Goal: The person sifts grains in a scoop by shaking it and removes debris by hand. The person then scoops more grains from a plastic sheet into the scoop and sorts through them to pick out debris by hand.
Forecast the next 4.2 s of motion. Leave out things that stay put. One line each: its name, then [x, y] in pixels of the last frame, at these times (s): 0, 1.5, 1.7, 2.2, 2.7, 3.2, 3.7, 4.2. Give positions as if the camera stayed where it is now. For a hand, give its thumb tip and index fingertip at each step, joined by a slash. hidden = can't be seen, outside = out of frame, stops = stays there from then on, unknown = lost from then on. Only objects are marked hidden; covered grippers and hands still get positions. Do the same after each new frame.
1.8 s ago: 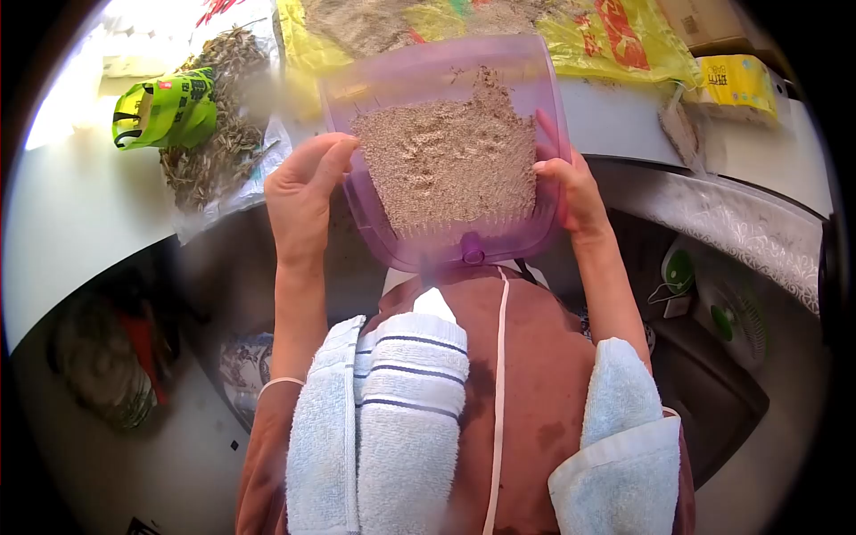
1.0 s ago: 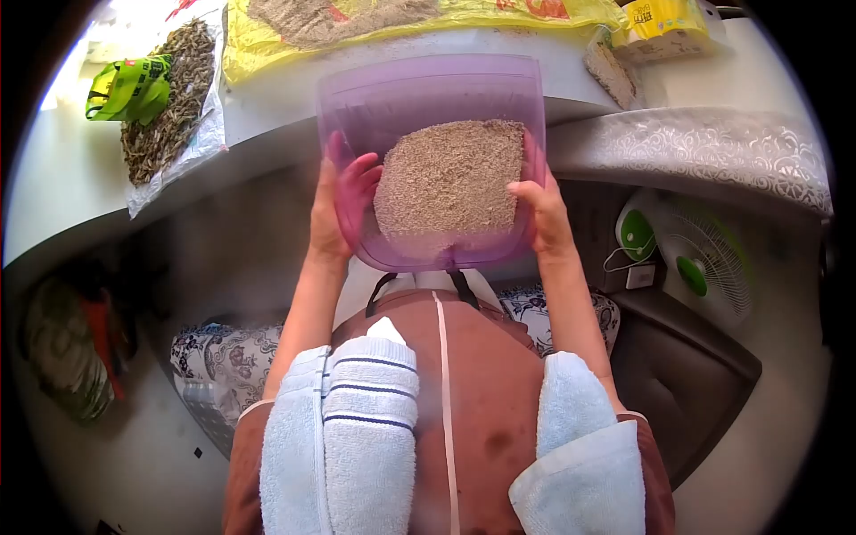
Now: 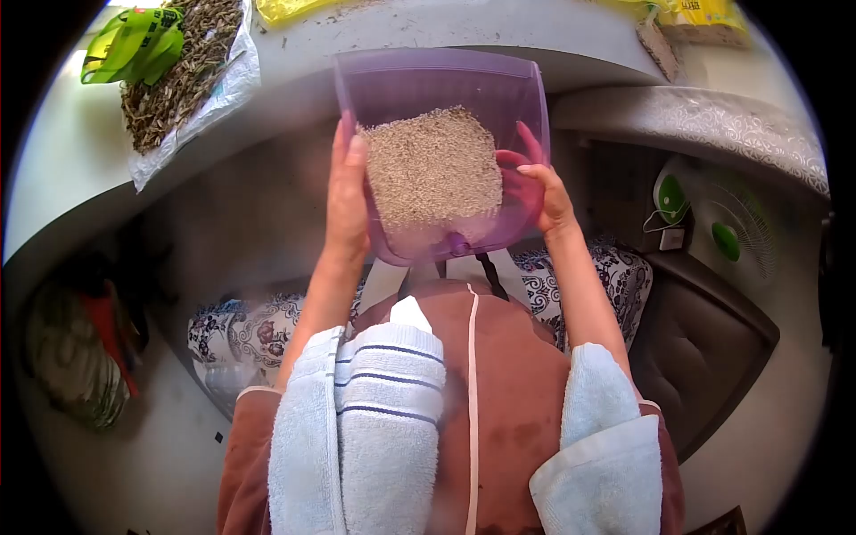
translucent purple plastic scoop: [443, 154] [440, 148] [413, 154] [432, 153] [433, 162] [402, 157] [400, 160] [396, 162]
left hand: [356, 142]/[354, 118] [352, 168]/[349, 140] [314, 164]/[322, 138] [338, 157]/[339, 134] [336, 178]/[340, 151] [296, 185]/[304, 154] stops
right hand: [522, 169]/[515, 128] [524, 158]/[516, 113] [491, 169]/[492, 127] [510, 160]/[506, 123] [520, 152]/[510, 126] [479, 174]/[484, 126] [467, 177]/[476, 126] [463, 172]/[470, 127]

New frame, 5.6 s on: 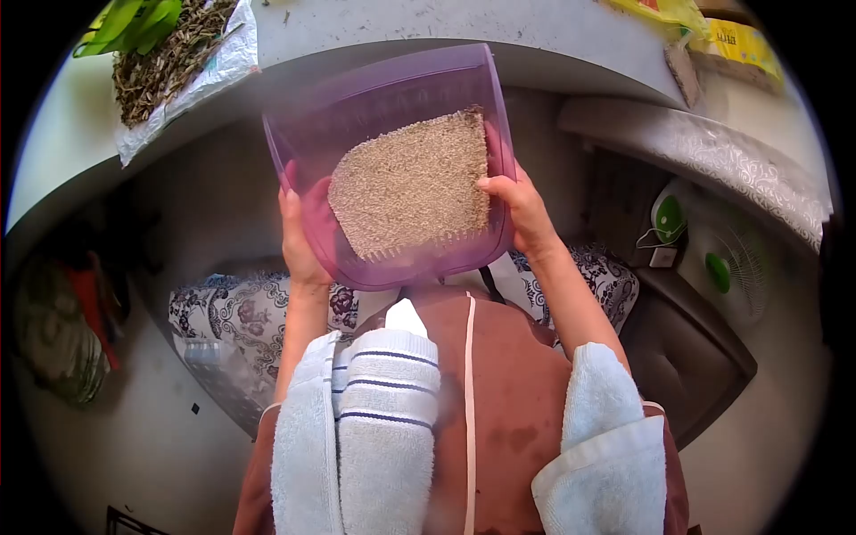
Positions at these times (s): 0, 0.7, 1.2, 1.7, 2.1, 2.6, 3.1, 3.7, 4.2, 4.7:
translucent purple plastic scoop: [397, 171] [431, 142] [422, 144] [405, 151] [403, 157] [432, 156] [477, 191] [487, 215] [480, 228] [464, 230]
left hand: [296, 195]/[308, 159] [318, 170]/[319, 140] [316, 182]/[310, 149] [297, 198]/[297, 168] [294, 206]/[299, 177] [323, 212]/[329, 181] [471, 71]/[481, 59] [477, 87]/[476, 76] [450, 92]/[445, 78] [390, 102]/[388, 87]
right hand: [483, 182]/[479, 131] [520, 157]/[506, 111] [514, 151]/[493, 109] [495, 152]/[479, 109] [487, 161]/[472, 116] [518, 135]/[490, 105] [567, 149]/[518, 105] [562, 171]/[515, 129] [550, 177]/[499, 142] [541, 179]/[488, 143]

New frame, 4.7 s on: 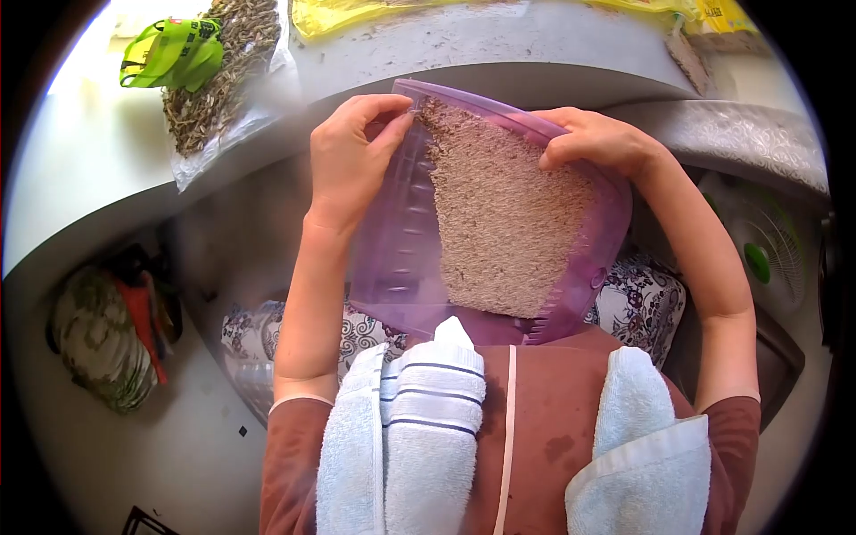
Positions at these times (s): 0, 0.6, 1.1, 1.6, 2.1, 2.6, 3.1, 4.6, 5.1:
translucent purple plastic scoop: [486, 218] [478, 220] [473, 221] [472, 222] [468, 222] [465, 225] [462, 236] [474, 244] [475, 244]
left hand: [410, 115]/[408, 104] [376, 112]/[386, 107] [397, 145]/[391, 128] [400, 141]/[395, 132] [344, 158]/[333, 138] [317, 173]/[285, 157] [371, 143]/[352, 130] [409, 188]/[354, 150] [383, 170]/[345, 136]
right hand: [543, 162]/[498, 143] [540, 167]/[489, 139] [536, 170]/[483, 142] [532, 169]/[478, 141] [534, 171]/[483, 145] [533, 173]/[481, 146] [522, 182]/[469, 154] [529, 186]/[478, 156] [532, 184]/[479, 156]

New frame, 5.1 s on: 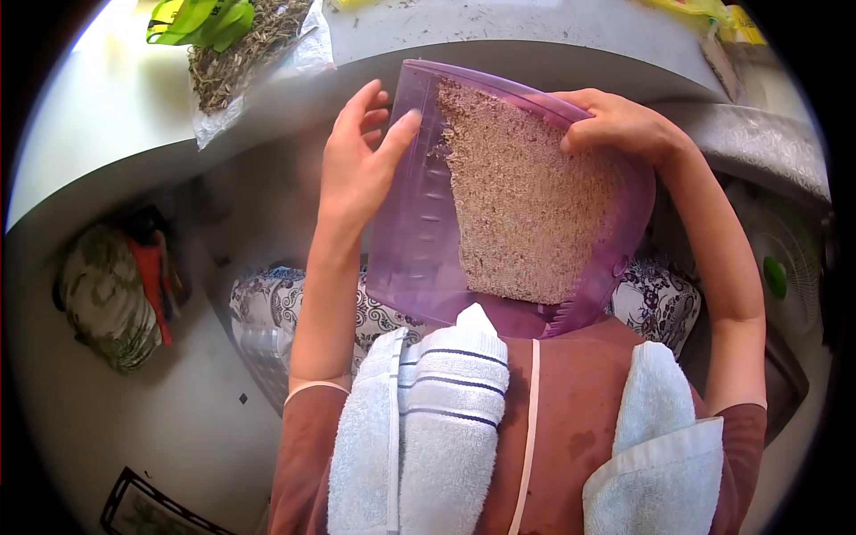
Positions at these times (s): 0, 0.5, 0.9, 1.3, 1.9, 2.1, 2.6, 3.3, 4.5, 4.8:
translucent purple plastic scoop: [504, 203] [504, 198] [501, 196] [502, 194] [501, 188] [500, 189] [499, 189] [499, 83] [617, 160] [642, 225]
left hand: [415, 117]/[377, 86] [441, 105]/[416, 67] [434, 109]/[400, 79] [445, 115]/[401, 68] [425, 117]/[416, 95] [397, 120]/[406, 105] [401, 147]/[402, 132] [352, 129]/[395, 95] [406, 80]/[436, 24] [566, 148]/[566, 98]
right hand: [568, 146]/[515, 116] [568, 143]/[514, 114] [564, 142]/[515, 117] [560, 136]/[512, 109] [564, 133]/[516, 105] [562, 132]/[515, 105] [563, 132]/[521, 108] [609, 106]/[599, 41] [718, 267]/[708, 192] [707, 275]/[687, 224]

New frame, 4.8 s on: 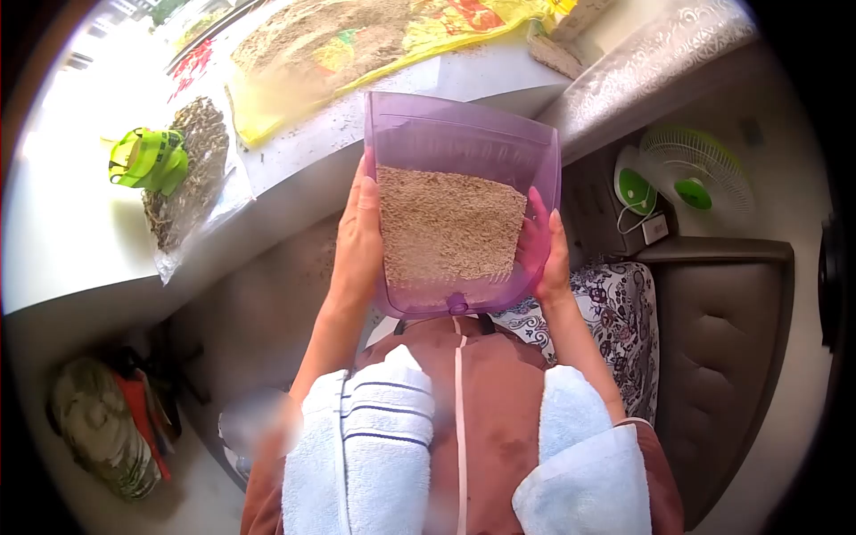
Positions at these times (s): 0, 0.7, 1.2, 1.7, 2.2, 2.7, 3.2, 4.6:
translucent purple plastic scoop: [459, 206] [488, 240] [495, 242] [503, 239] [519, 237] [514, 245] [540, 234] [518, 216]
left hand: [356, 182]/[363, 155] [395, 204]/[406, 189] [396, 201]/[399, 178] [412, 195]/[421, 176] [440, 188]/[440, 170] [431, 195]/[435, 184] [463, 178]/[466, 163] [470, 105]/[461, 67]
right hand: [554, 210]/[523, 189] [581, 240]/[554, 217] [589, 254]/[564, 225] [596, 251]/[569, 225] [608, 250]/[581, 225] [600, 259]/[574, 239] [625, 264]/[603, 235] [626, 228]/[592, 200]

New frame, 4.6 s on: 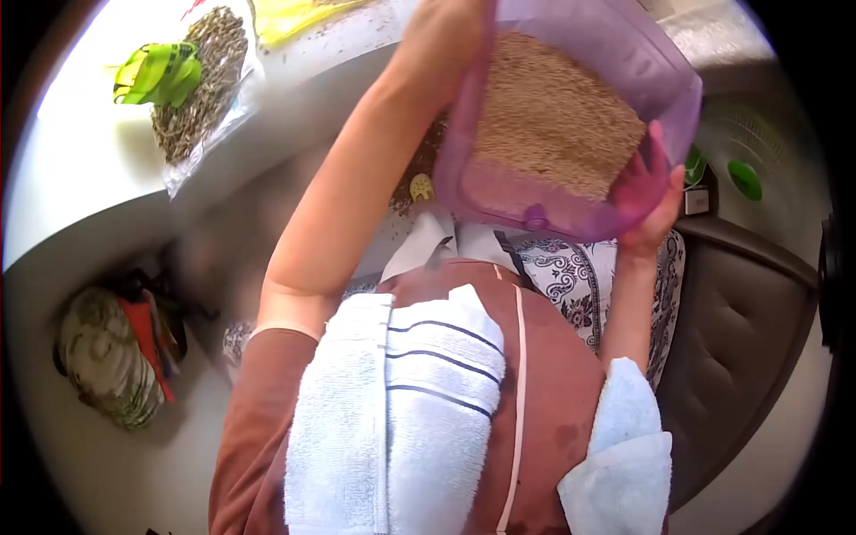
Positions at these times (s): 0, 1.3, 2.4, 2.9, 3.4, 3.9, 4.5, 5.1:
translucent purple plastic scoop: [562, 114] [648, 299] [494, 117] outside outside outside outside outside
left hand: outside [538, 193]/[566, 203] [298, 73]/[348, 43] [338, 4]/outside outside outside outside outside
right hand: [683, 165]/[647, 127] [686, 359]/[692, 312] [660, 143]/[631, 106] outside outside outside outside outside

